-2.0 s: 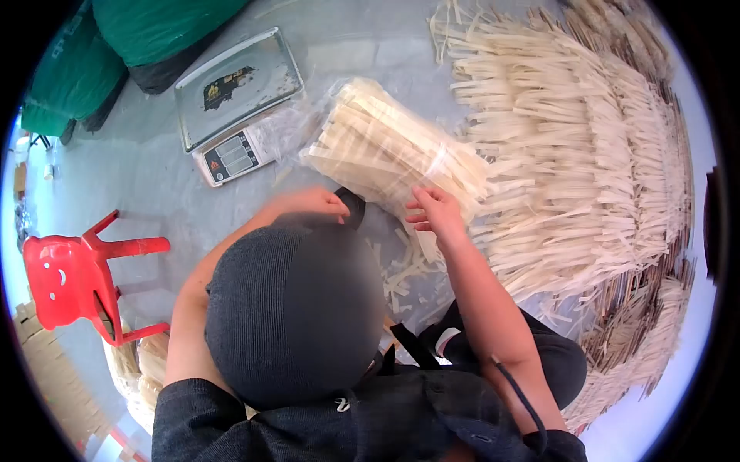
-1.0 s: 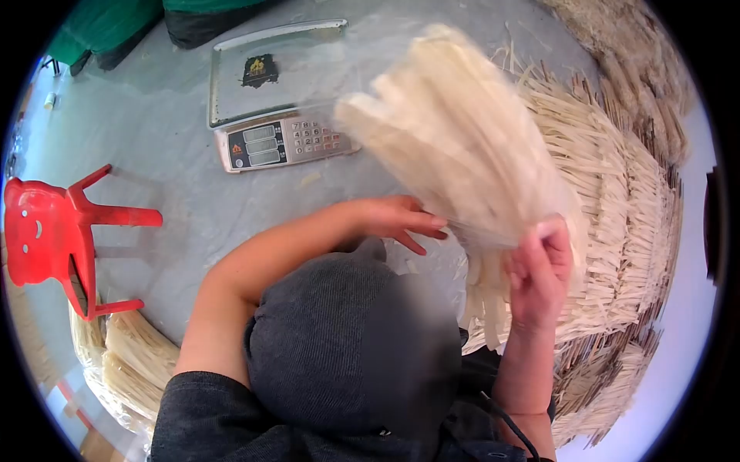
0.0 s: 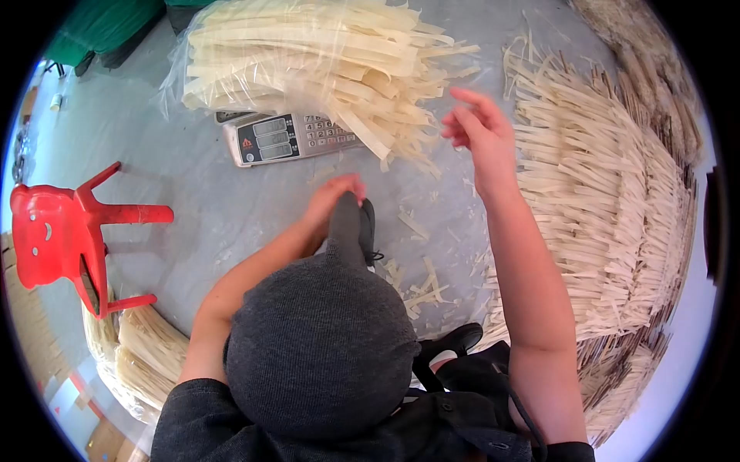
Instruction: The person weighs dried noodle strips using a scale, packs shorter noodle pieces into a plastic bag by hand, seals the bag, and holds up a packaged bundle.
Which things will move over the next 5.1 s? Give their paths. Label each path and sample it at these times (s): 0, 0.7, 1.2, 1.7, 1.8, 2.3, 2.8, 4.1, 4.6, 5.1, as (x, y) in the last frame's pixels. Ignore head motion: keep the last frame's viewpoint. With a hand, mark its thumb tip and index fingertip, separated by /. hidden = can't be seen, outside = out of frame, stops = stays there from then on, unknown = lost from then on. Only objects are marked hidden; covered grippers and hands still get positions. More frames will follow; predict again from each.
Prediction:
short dried noodle strip: hidden (453, 48) (444, 72) (507, 184) (510, 216) (488, 295) (477, 289) stops
long dried noodle strip: hidden hidden hidden hidden hidden hidden hidden (463, 237) (477, 191) (477, 49)
left hand: (351, 176)/(358, 179) (375, 195)/(372, 188) (399, 184)/(405, 162) (404, 181)/(403, 164) (409, 197)/(413, 187) (395, 244)/(395, 251) (393, 240)/(384, 251) (450, 226)/(453, 216) (442, 190)/(471, 177) (345, 39)/(332, 34)
right hand: (461, 110)/(454, 93) (478, 89)/(474, 46) (464, 88)/(466, 83) (518, 222)/(520, 221) (513, 257)/(514, 257) (493, 281)/(493, 280) (470, 234)/(471, 230) (498, 236)/(501, 233) (508, 186)/(498, 185) (500, 51)/(490, 49)

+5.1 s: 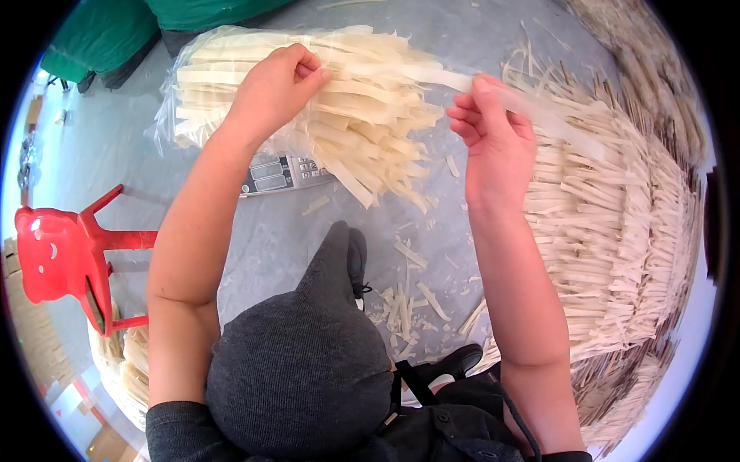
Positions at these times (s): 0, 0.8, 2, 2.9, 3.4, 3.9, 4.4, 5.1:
clear plastic bag of dried noodle strips: (308, 102) (308, 104) (307, 102) (482, 184) (535, 284) (450, 265) (451, 269) (468, 307)
long dried noodle strip: (462, 83) (391, 74) hidden hidden hidden hidden hidden hidden
left hand: (324, 75)/(312, 69) (323, 75)/(317, 71) (299, 73)/(292, 52) (571, 56)/(547, 67) (596, 372)/(580, 356) (421, 290)/(410, 279) (428, 309)/(425, 297) (435, 379)/(421, 372)
right hand: (488, 84)/(478, 81) (465, 76)/(455, 71) (482, 150)/(472, 146) (696, 318)/(702, 292) (565, 369)/(554, 346) (499, 355)/(500, 344) (527, 360)/(528, 350) (545, 393)/(545, 381)

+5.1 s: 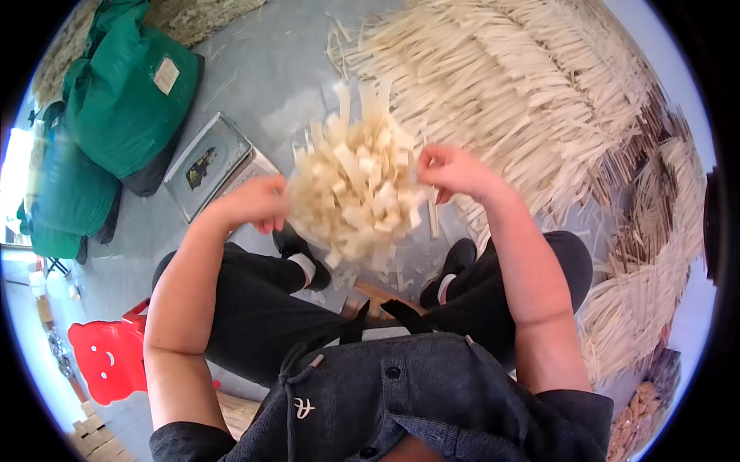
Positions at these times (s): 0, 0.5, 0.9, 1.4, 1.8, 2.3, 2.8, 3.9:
clear plastic bag of dried noodle strips: (355, 187) (358, 193) (357, 223) (364, 250) (364, 253) (367, 254) (359, 248) (365, 248)
left hand: (290, 205)/(282, 208) (319, 148)/(321, 147) (339, 169)/(346, 163) (346, 187)/(353, 182) (347, 188)/(353, 187) (339, 201)/(342, 195) (326, 177)/(327, 173) (323, 194)/(323, 194)
right hand: (423, 172)/(420, 168) (362, 119)/(383, 94) (360, 166)/(366, 140) (370, 216)/(365, 188) (347, 213)/(346, 201) (357, 204)/(355, 188) (345, 210)/(337, 198) (324, 227)/(333, 192)

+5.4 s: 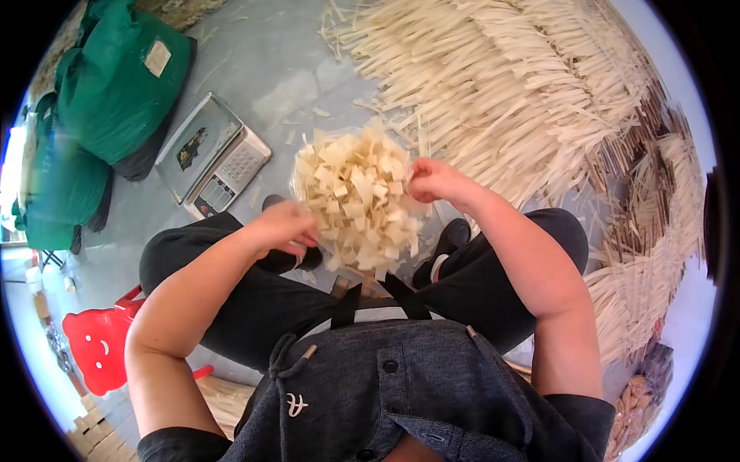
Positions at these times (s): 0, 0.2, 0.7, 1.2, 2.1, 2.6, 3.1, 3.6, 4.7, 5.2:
clear plastic bag of dried noodle strips: (356, 199) (352, 175) (342, 141) (332, 116) (335, 141) (333, 145) (332, 144) (339, 153) (331, 145) (353, 150)
left hand: (317, 222)/(314, 228) (298, 192)/(300, 199) (270, 142)/(275, 162) (262, 107)/(266, 125) (308, 187)/(311, 207) (313, 201)/(315, 210) (314, 195)/(317, 200) (337, 220)/(341, 222) (308, 195)/(295, 224) (308, 222)/(303, 238)
right hand: (411, 187)/(409, 183) (405, 169)/(409, 168) (406, 106)/(408, 130) (398, 82)/(401, 105) (390, 173)/(391, 170) (374, 186)/(374, 198) (377, 180)/(372, 193) (391, 209)/(399, 205) (335, 197)/(317, 177) (338, 217)/(337, 210)

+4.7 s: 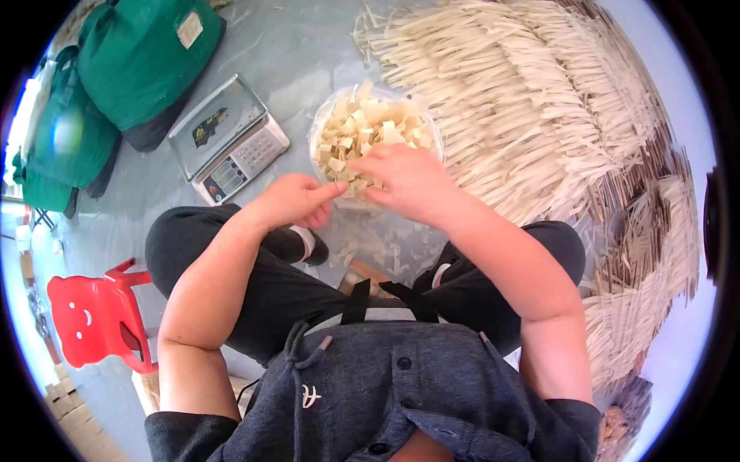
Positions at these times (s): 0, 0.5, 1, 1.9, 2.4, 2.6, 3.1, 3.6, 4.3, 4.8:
clear plastic bag of dried noodle strips: (375, 141) (391, 150) (382, 153) (397, 146) (409, 145) (395, 157) stops
left hand: (345, 185)/(324, 213) (343, 211)/(334, 226) (345, 115)/(345, 105) (351, 90)/(349, 96) (326, 73)/(332, 85) (338, 116)/(334, 114) (402, 90)/(403, 83) (420, 81)/(414, 81) (420, 85)/(414, 84) (399, 92)/(399, 89)
right hand: (372, 191)/(357, 170) (366, 212)/(364, 205) (437, 128)/(438, 121) (441, 89)/(443, 95) (461, 62)/(459, 70) (439, 97)/(444, 100) (436, 115)/(437, 103) (430, 113)/(431, 113) (430, 112)/(432, 108) (417, 112)/(418, 114)

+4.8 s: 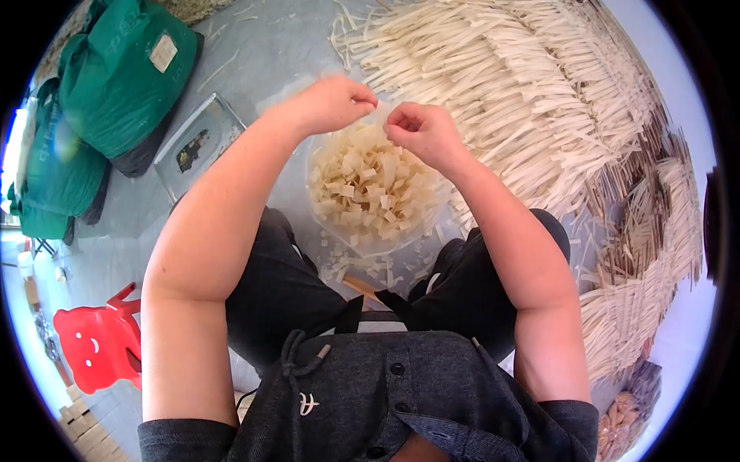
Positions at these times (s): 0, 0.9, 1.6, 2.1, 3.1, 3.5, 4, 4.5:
left hand: (369, 111)/(370, 105) (365, 135)/(369, 123) (312, 159)/(294, 151) (320, 154)/(311, 173) (323, 173)/(295, 192) (359, 217)/(348, 251) (345, 233)/(347, 253) (338, 168)/(319, 193)
right hand: (391, 130)/(393, 132) (380, 148)/(382, 148) (378, 137)/(374, 129) (346, 162)/(350, 161) (367, 130)/(367, 125) (395, 184)/(396, 166) (395, 185)/(395, 176) (445, 201)/(462, 208)

